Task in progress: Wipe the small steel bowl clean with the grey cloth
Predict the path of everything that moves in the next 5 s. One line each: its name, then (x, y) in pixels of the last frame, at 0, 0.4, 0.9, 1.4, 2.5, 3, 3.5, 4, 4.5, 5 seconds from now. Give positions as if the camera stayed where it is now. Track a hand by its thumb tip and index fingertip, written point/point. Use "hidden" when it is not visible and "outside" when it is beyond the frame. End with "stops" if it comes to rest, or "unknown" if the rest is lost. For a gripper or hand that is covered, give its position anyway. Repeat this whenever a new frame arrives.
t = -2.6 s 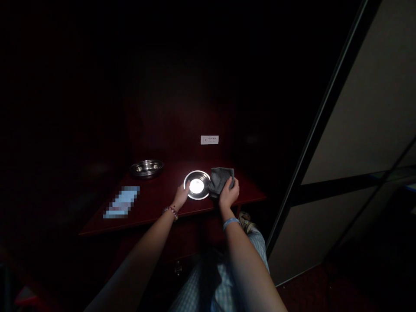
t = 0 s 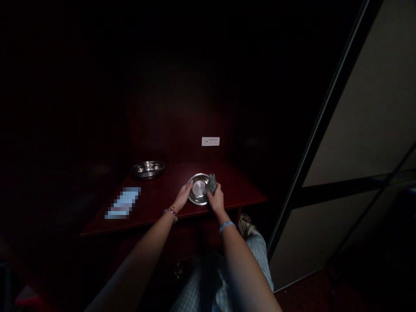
small steel bowl: (200, 189) (200, 190) (206, 183) (201, 184) (202, 187) stops
left hand: (194, 180)/(198, 182) (193, 181)/(196, 182) (201, 189)/(198, 179) (202, 193)/(202, 187) (201, 191)/(200, 189) stops
right hand: (209, 191)/(212, 183) (208, 191)/(208, 192) (212, 187)/(211, 188) (208, 187)/(207, 188) (211, 188)/(211, 187) stops

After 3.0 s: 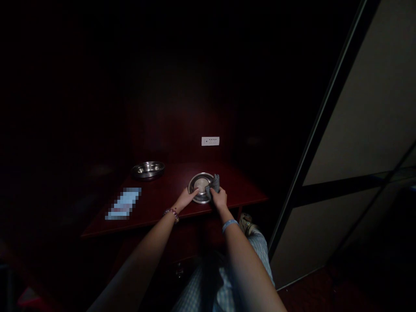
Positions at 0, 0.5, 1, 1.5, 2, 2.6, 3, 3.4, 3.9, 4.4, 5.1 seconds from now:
left hand: (201, 189)/(200, 187) (200, 189)/(200, 187) (201, 189)/(200, 186) (200, 189)/(201, 187) (201, 189)/(201, 187) (201, 189)/(200, 185) (201, 189)/(200, 185) (201, 189)/(200, 184) (202, 191)/(198, 179) stops

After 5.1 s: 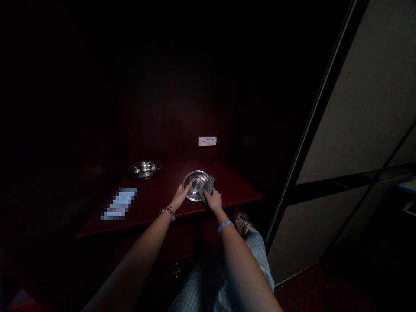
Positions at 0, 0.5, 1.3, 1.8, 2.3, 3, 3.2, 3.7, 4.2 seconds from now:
grey cloth: (208, 187) (208, 187) (213, 181) (214, 178) (203, 181) (201, 181) (200, 180) (194, 181) (197, 182)
right hand: (205, 190)/(206, 190) (205, 190)/(206, 190) (212, 185)/(212, 182) (212, 185)/(211, 178) (204, 190)/(200, 179) (199, 195)/(197, 184) (195, 196)/(193, 186) (191, 200)/(189, 190) (195, 193)/(195, 193)

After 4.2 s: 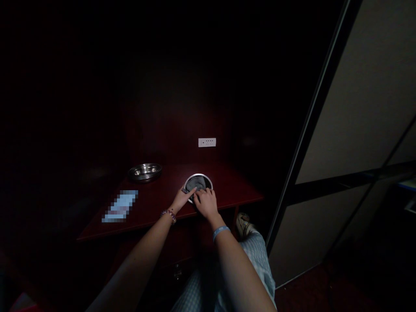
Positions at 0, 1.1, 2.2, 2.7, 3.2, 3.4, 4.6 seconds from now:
grey cloth: (197, 184) (198, 185) (196, 183) (195, 183) (192, 184) (192, 184) (194, 194)
right hand: (195, 194)/(195, 194) (198, 192)/(201, 190) (191, 199)/(191, 189) (190, 199)/(192, 190) (191, 197)/(193, 193) (191, 198)/(193, 193) (191, 203)/(191, 197)

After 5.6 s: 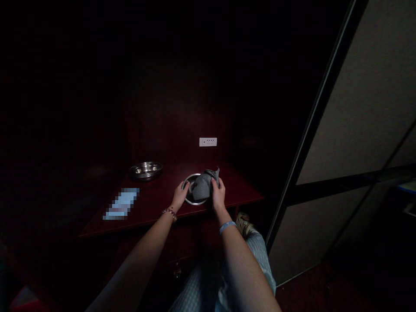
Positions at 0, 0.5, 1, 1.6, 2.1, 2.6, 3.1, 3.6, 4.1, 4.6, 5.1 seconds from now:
grey cloth: (205, 184) (234, 178) (204, 177) (204, 180) (208, 183) (208, 186) stops
left hand: (190, 182)/(190, 180) (190, 182)/(190, 182) (189, 182)/(191, 182) (190, 182)/(192, 182) (191, 182)/(193, 181) (191, 182)/(193, 181) (189, 181)/(192, 182) (200, 191)/(199, 187) (199, 193)/(198, 191) (198, 191)/(199, 188) (198, 191)/(200, 188)
right hand: (213, 178)/(211, 178) (231, 181)/(233, 177) (204, 185)/(202, 183) (208, 190)/(207, 181) (207, 190)/(208, 188) (205, 191)/(206, 192) (205, 190)/(206, 194) (207, 187)/(208, 190) stops

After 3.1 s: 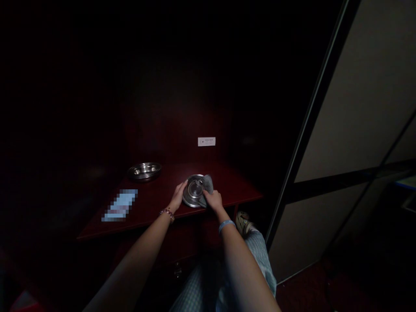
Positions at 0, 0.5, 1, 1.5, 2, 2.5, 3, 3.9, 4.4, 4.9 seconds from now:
small steel bowl: (196, 191) (201, 184) (199, 185) stops
left hand: (187, 181)/(191, 182) (199, 191)/(198, 187) (198, 192)/(197, 191) (197, 191)/(199, 188) stops

